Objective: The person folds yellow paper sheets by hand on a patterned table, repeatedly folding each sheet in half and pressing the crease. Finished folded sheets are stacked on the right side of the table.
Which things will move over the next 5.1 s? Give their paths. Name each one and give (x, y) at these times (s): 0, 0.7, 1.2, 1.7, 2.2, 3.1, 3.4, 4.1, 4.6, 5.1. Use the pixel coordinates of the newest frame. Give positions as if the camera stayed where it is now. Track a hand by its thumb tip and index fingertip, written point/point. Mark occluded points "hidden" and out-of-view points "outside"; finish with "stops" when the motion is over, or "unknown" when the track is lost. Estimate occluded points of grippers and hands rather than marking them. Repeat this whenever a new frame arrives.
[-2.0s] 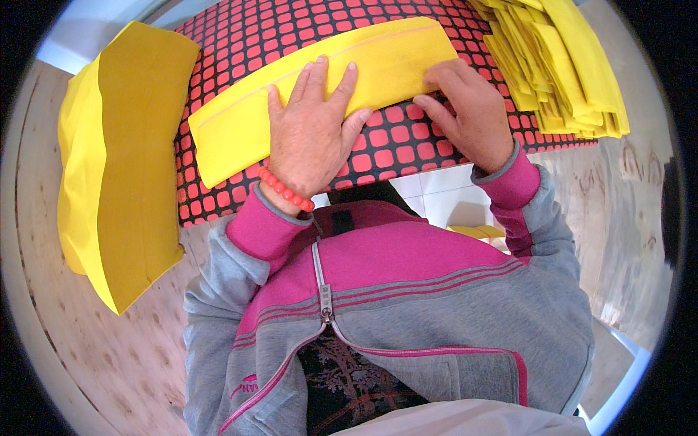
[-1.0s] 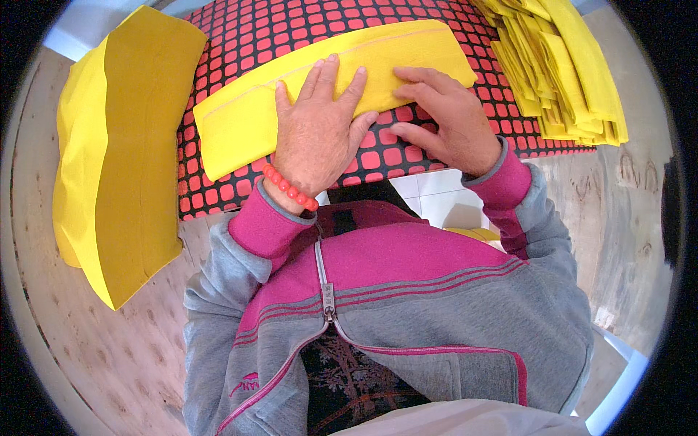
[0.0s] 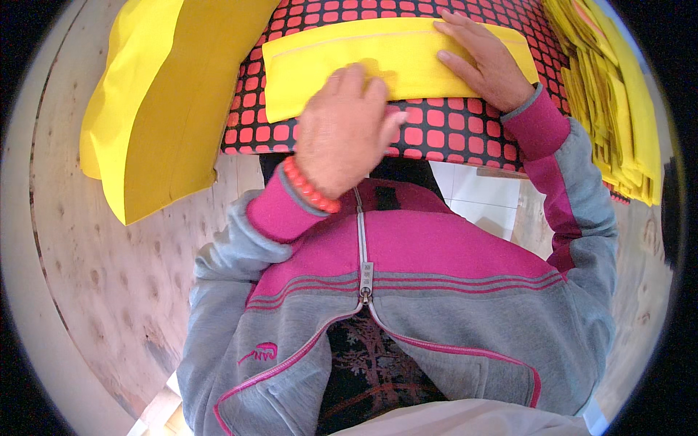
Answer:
left hand: (398, 122)/(382, 88) (438, 101)/(433, 50) (424, 74)/(415, 31) (431, 81)/(412, 31) (428, 84)/(421, 36) (474, 73)/(459, 32) (421, 70)/(401, 22) (396, 79)/(378, 35) (329, 70)/(302, 33) (410, 193)/(427, 180)
right hand: (448, 56)/(439, 24) (439, 66)/(437, 20) (467, 88)/(470, 50) (502, 116)/(518, 105) (385, 48)/(387, 33) (491, 53)/(489, 27) (495, 51)/(493, 25) (384, 47)/(381, 20) (508, 58)/(512, 35) (490, 38)/(500, 33)

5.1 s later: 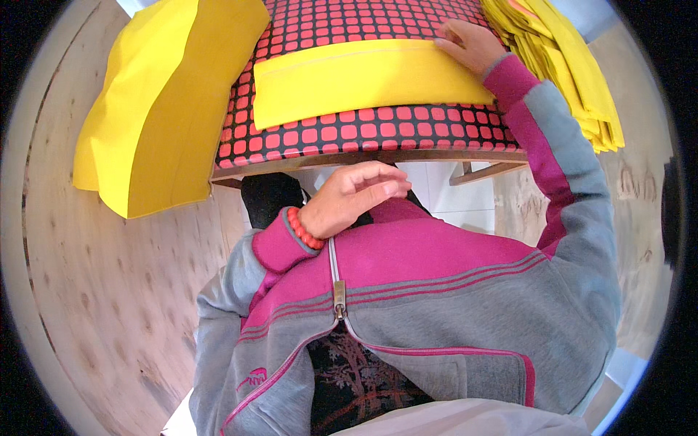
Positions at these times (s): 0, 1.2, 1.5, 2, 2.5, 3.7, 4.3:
folded yellow paper with a pink stripe: (373, 74) (383, 48) (360, 30) (368, 43) (361, 57) (362, 66) (362, 66)
left hand: (390, 179)/(402, 170) (361, 5)/outside (352, 34)/(356, 18) (356, 47)/(361, 42) (326, 88)/(301, 65) (361, 137)/(373, 84) (344, 170)/(348, 113)

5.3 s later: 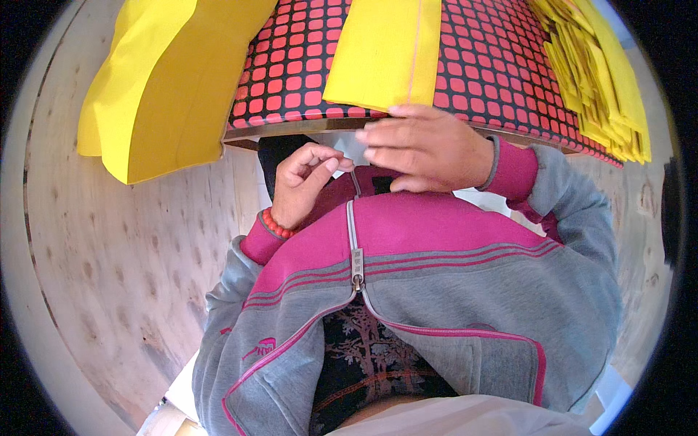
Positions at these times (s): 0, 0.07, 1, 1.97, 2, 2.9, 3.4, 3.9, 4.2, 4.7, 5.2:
folded yellow paper with a pink stripe: (388, 38) (388, 38) (388, 38) (388, 38) (388, 38) (391, 24) (410, 54) (414, 63) (415, 67) (403, 75) (411, 82)
left hand: (334, 165)/(338, 156) (336, 163)/(340, 154) (385, 64)/(395, 34) (380, 134)/(400, 67) (381, 132)/(399, 66) (357, 96)/(381, 69) (395, 156)/(413, 131) (330, 113)/(364, 133) (394, 141)/(400, 136) (386, 158)/(393, 152) (388, 167)/(397, 157)
right hand: (393, 190)/(360, 157) (397, 181)/(370, 144) (393, 21)/outside outside outside (458, 135)/(439, 117) (448, 116)/(412, 112) (437, 135)/(416, 122) (446, 133)/(419, 128) (427, 123)/(404, 110) (447, 107)/(416, 102)

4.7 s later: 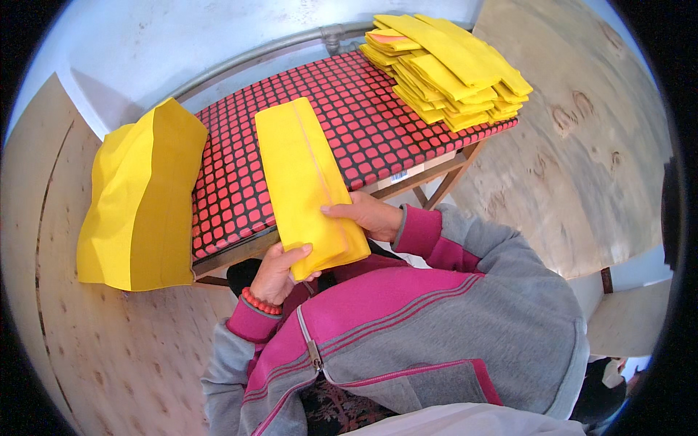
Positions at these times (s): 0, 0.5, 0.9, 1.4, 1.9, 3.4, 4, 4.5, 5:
folded yellow paper with a pink stripe: (305, 180) (314, 183) (305, 177) (306, 113) (389, 14) (419, 35) (420, 36) hidden hidden
left hand: (306, 244)/(313, 239) (309, 249)/(316, 241) (280, 256)/(289, 244) (242, 189)/(250, 170) (341, 5)/(340, 6) (377, 26)/(373, 25) (380, 29)/(374, 28) (348, 19)/(345, 19) (233, 246)/(235, 240)
right hand: (322, 205)/(309, 205) (328, 187)/(313, 196) (337, 92)/(312, 103) (367, 35)/(351, 36) (467, 11)/(463, 16) (522, 37)/(514, 38) (513, 28)/(506, 28) (460, 178)/(442, 175) (334, 256)/(337, 263)

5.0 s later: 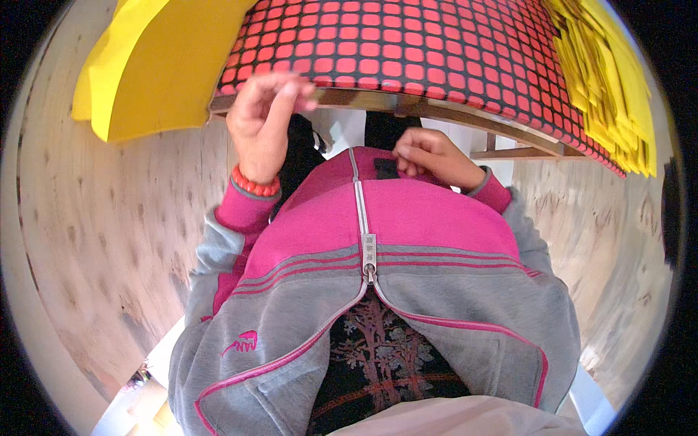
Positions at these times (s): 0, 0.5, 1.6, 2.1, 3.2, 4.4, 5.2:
left hand: (290, 85)/(296, 79) (257, 141)/(259, 135) (265, 134)/(268, 131) (273, 138)/(276, 132) (112, 92)/(129, 73) (118, 121)/(122, 99) (122, 103)/(115, 104)
right hand: (400, 151)/(399, 159) (352, 76)/(353, 69) (338, 95)/(342, 84) (360, 83)/(366, 70) (158, 87)/(131, 85) (139, 84)/(131, 81) (135, 79)/(125, 71)

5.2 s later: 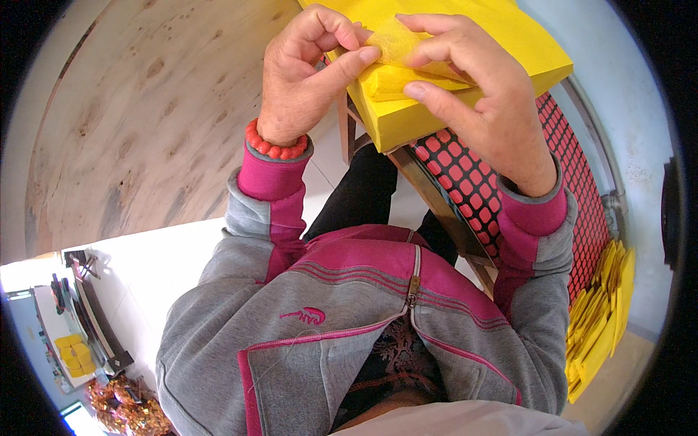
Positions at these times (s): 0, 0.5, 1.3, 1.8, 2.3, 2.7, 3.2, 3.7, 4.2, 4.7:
left hand: (355, 52)/(351, 43) (355, 71)/(371, 64) (362, 60)/(370, 61) (363, 55)/(366, 59) (374, 72)/(369, 60) (369, 51)/(361, 42) (358, 75)/(378, 67) (357, 77)/(373, 65) (369, 53)/(353, 43) (356, 67)/(375, 62)
right hand: (422, 80)/(427, 63) (417, 81)/(421, 68) (418, 80)/(425, 67) (410, 77)/(422, 58) (412, 71)/(423, 60) (442, 95)/(451, 75) (422, 91)/(422, 76) (421, 87)/(427, 76) (420, 94)/(427, 61) (422, 86)/(424, 73)

